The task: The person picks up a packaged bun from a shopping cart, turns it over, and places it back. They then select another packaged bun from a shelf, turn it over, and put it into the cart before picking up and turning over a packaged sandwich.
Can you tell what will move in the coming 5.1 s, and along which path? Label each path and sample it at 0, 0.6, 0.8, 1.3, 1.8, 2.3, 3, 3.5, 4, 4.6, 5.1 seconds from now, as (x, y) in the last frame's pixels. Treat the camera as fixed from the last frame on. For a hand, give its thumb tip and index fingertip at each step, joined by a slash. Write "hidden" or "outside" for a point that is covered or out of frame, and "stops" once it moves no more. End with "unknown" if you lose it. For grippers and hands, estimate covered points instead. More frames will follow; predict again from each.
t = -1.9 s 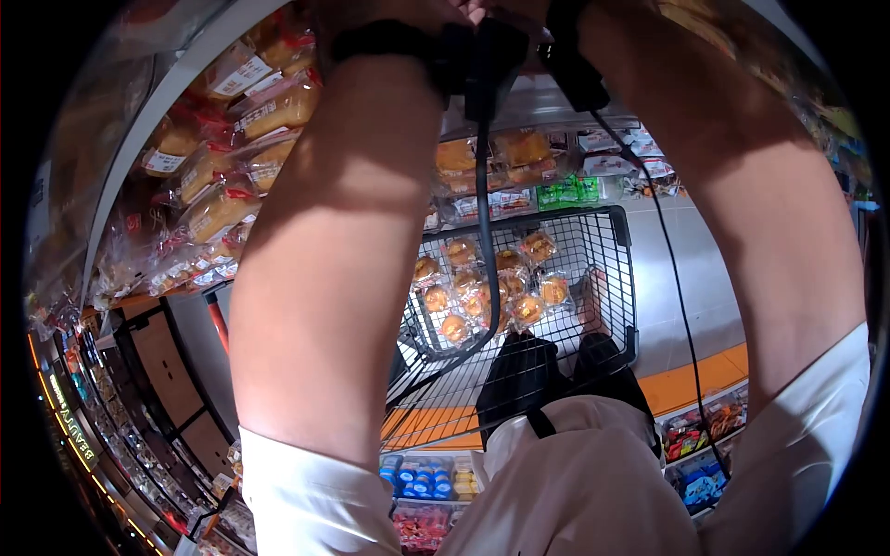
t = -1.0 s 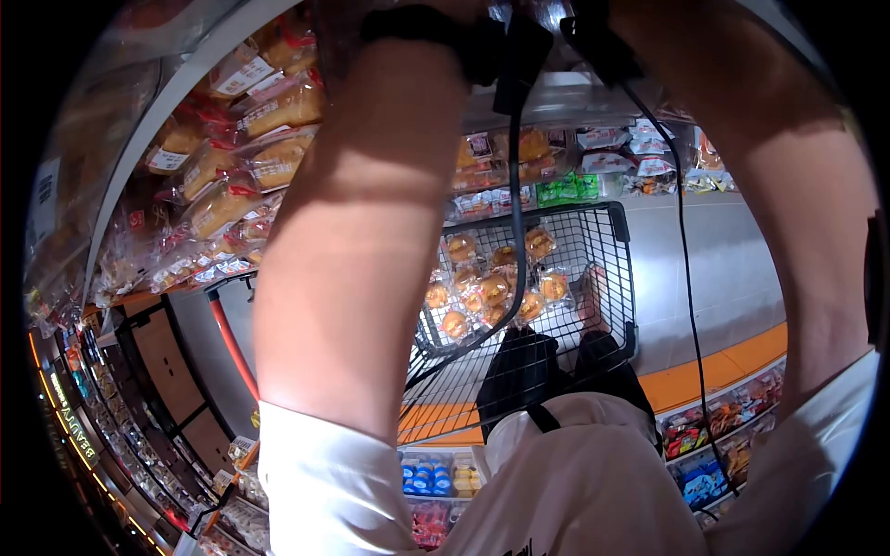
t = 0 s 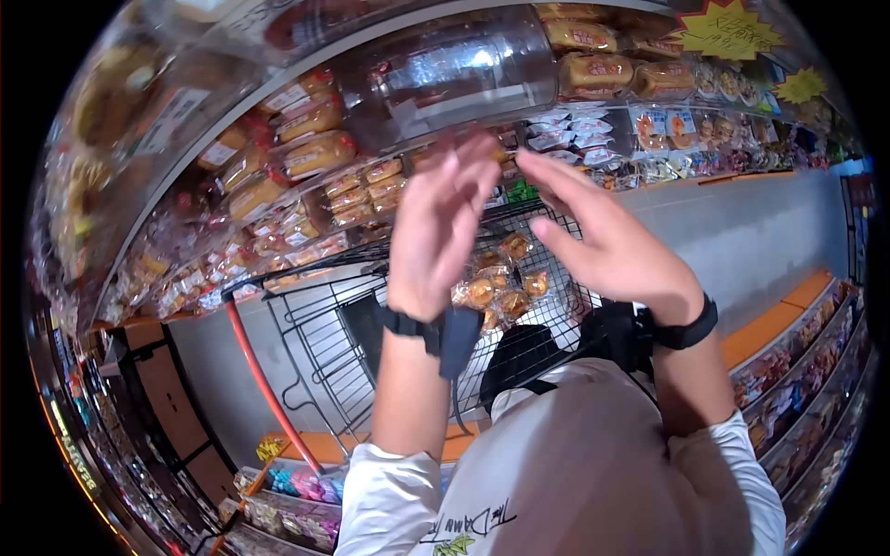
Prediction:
left hand: (460, 172)/(465, 142) (561, 421)/(559, 416) (596, 438)/(591, 430) (528, 418)/(526, 410) (592, 396)/(595, 386) (743, 381)/(740, 375) (790, 254)/(786, 248) unknown
right hand: (543, 222)/(528, 167) (665, 354)/(638, 345) (670, 373)/(647, 364) (602, 416)/(580, 398) (617, 422)/(611, 399) (755, 369)/(753, 365) (809, 262)/(805, 256) unknown

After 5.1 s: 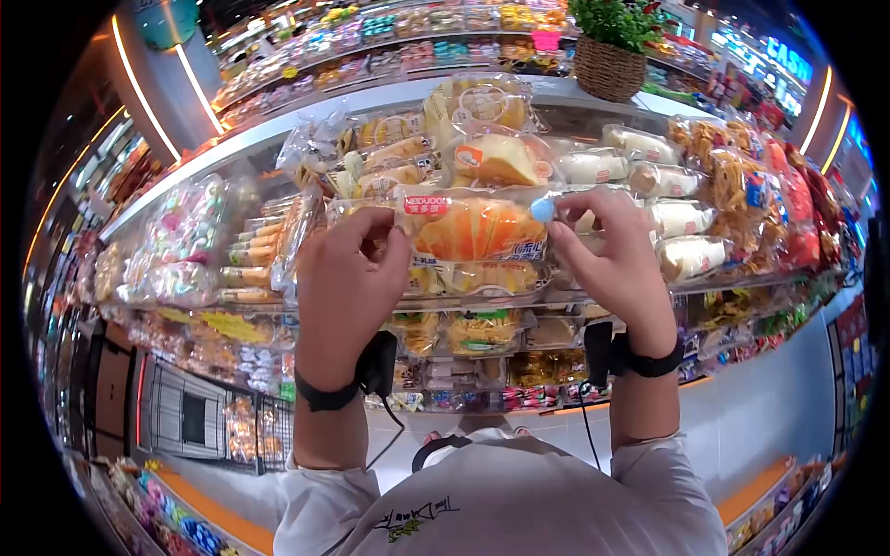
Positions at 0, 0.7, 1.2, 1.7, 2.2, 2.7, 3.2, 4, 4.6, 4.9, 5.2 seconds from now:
packaged orange striped bun: (476, 228) (494, 222) (485, 227) stops
packaged triangular sandwich cake: (501, 158) (501, 158) (501, 158) (508, 133) (425, 10) (520, 361) (467, 448) (391, 528) (374, 551) (467, 555) outside
left hand: (397, 228)/(390, 221) (424, 229)/(415, 227) (410, 225)/(400, 214) (430, 124)/(417, 84) outside (422, 372)/(430, 355) (400, 445)/(409, 434) (335, 530)/(335, 529) (324, 555)/outside outside outside
right hand: (561, 230)/(566, 214) (581, 199)/(586, 201) (583, 195)/(592, 165) (563, 114)/(571, 114) outside (615, 331)/(620, 298) (545, 469)/(543, 440) (412, 541)/(415, 541) outside outside outside

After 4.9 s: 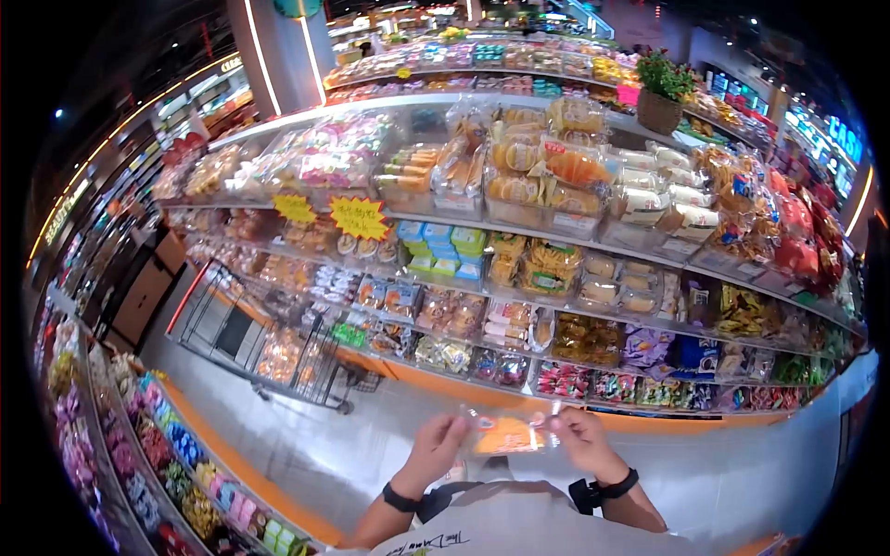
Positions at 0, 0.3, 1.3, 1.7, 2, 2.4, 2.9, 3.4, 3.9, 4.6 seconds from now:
packaged triangular sandwich cake: (508, 434) (568, 459) (456, 524) (465, 532) (494, 522) (615, 498) (659, 480) (645, 466) (520, 481) (315, 439)
left hand: (462, 424)/(464, 431) (527, 458)/(527, 461) (421, 502)/(418, 511) (436, 503)/(434, 514) (470, 490)/(470, 503) (602, 470)/(595, 482) (657, 455)/(650, 464) (631, 446)/(625, 456) (481, 464)/(481, 474) (276, 436)/(285, 446)
right hand: (552, 423)/(545, 432) (605, 442)/(604, 454) (488, 538)/(495, 531) (505, 543)/(502, 543) (535, 536)/(536, 536) (662, 499)/(644, 506) (697, 472)/(680, 478) (686, 451)/(675, 464) (564, 468)/(557, 478) (328, 421)/(332, 429)

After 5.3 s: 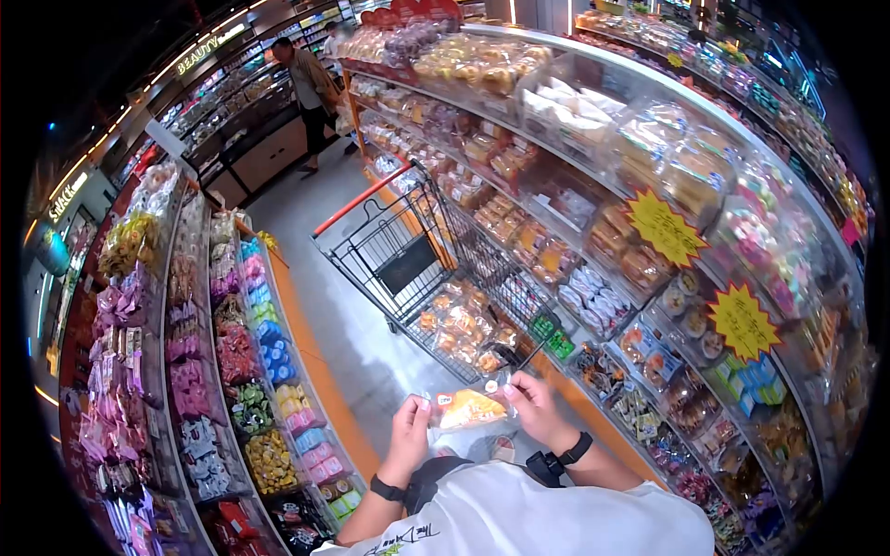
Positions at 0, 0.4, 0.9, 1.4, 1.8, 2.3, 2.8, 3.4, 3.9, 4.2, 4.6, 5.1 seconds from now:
packaged triangular sandwich cake: (470, 409) (390, 333) (285, 265) (278, 218) (277, 188) (291, 160) (283, 148) (281, 149) (287, 160) (286, 169) (300, 182) (298, 177)
left hand: (426, 403)/(430, 415) (354, 327)/(360, 337) (270, 264)/(274, 273) (266, 221)/(268, 228) (266, 190)/(267, 196) (284, 155)/(285, 161) (281, 141)/(282, 147) (282, 145)/(281, 150) (292, 153)/(289, 158) (289, 158)/(287, 165) (282, 164)/(291, 163) (232, 110)/(230, 109)
right hand: (505, 388)/(505, 397) (415, 316)/(414, 324) (299, 248)/(300, 254) (290, 203)/(291, 209) (289, 175)/(288, 180) (302, 156)/(301, 161) (290, 145)/(291, 150) (285, 145)/(286, 150) (286, 160)/(287, 165) (289, 171)/(289, 177) (305, 178)/(304, 182) (298, 177)/(301, 181)

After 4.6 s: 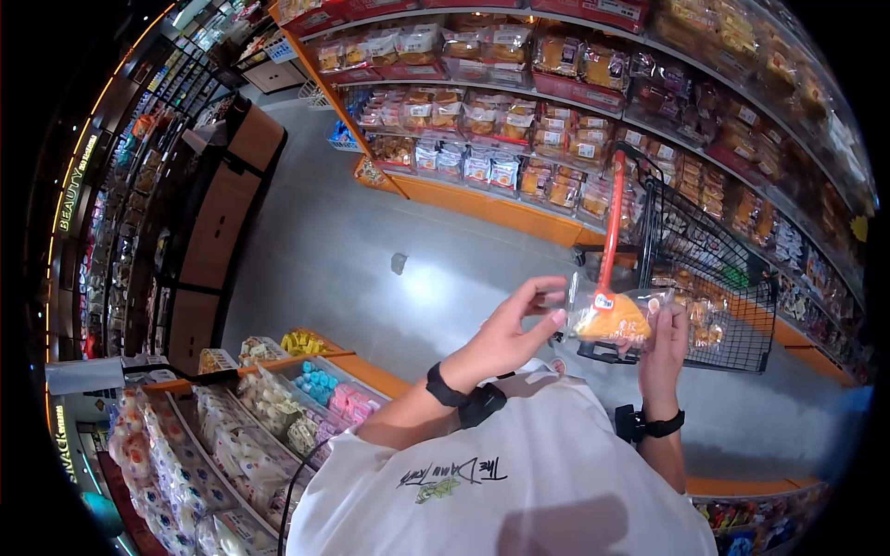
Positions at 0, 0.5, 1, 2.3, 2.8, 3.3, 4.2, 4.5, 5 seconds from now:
packaged triangular sandwich cake: (615, 318) (609, 312) (648, 361) (820, 384) (841, 392) (863, 365) hidden hidden hidden
left hand: (560, 316)/(564, 290) (225, 345)/(267, 459) (599, 439)/(736, 476) (822, 366)/(816, 362) (842, 394)/(840, 372) unknown
right hand: (664, 313)/(654, 319) (662, 325)/(650, 323) (689, 384)/(679, 381) (826, 401)/(822, 401) (837, 407)/(839, 399) (857, 379)/(862, 369) unknown

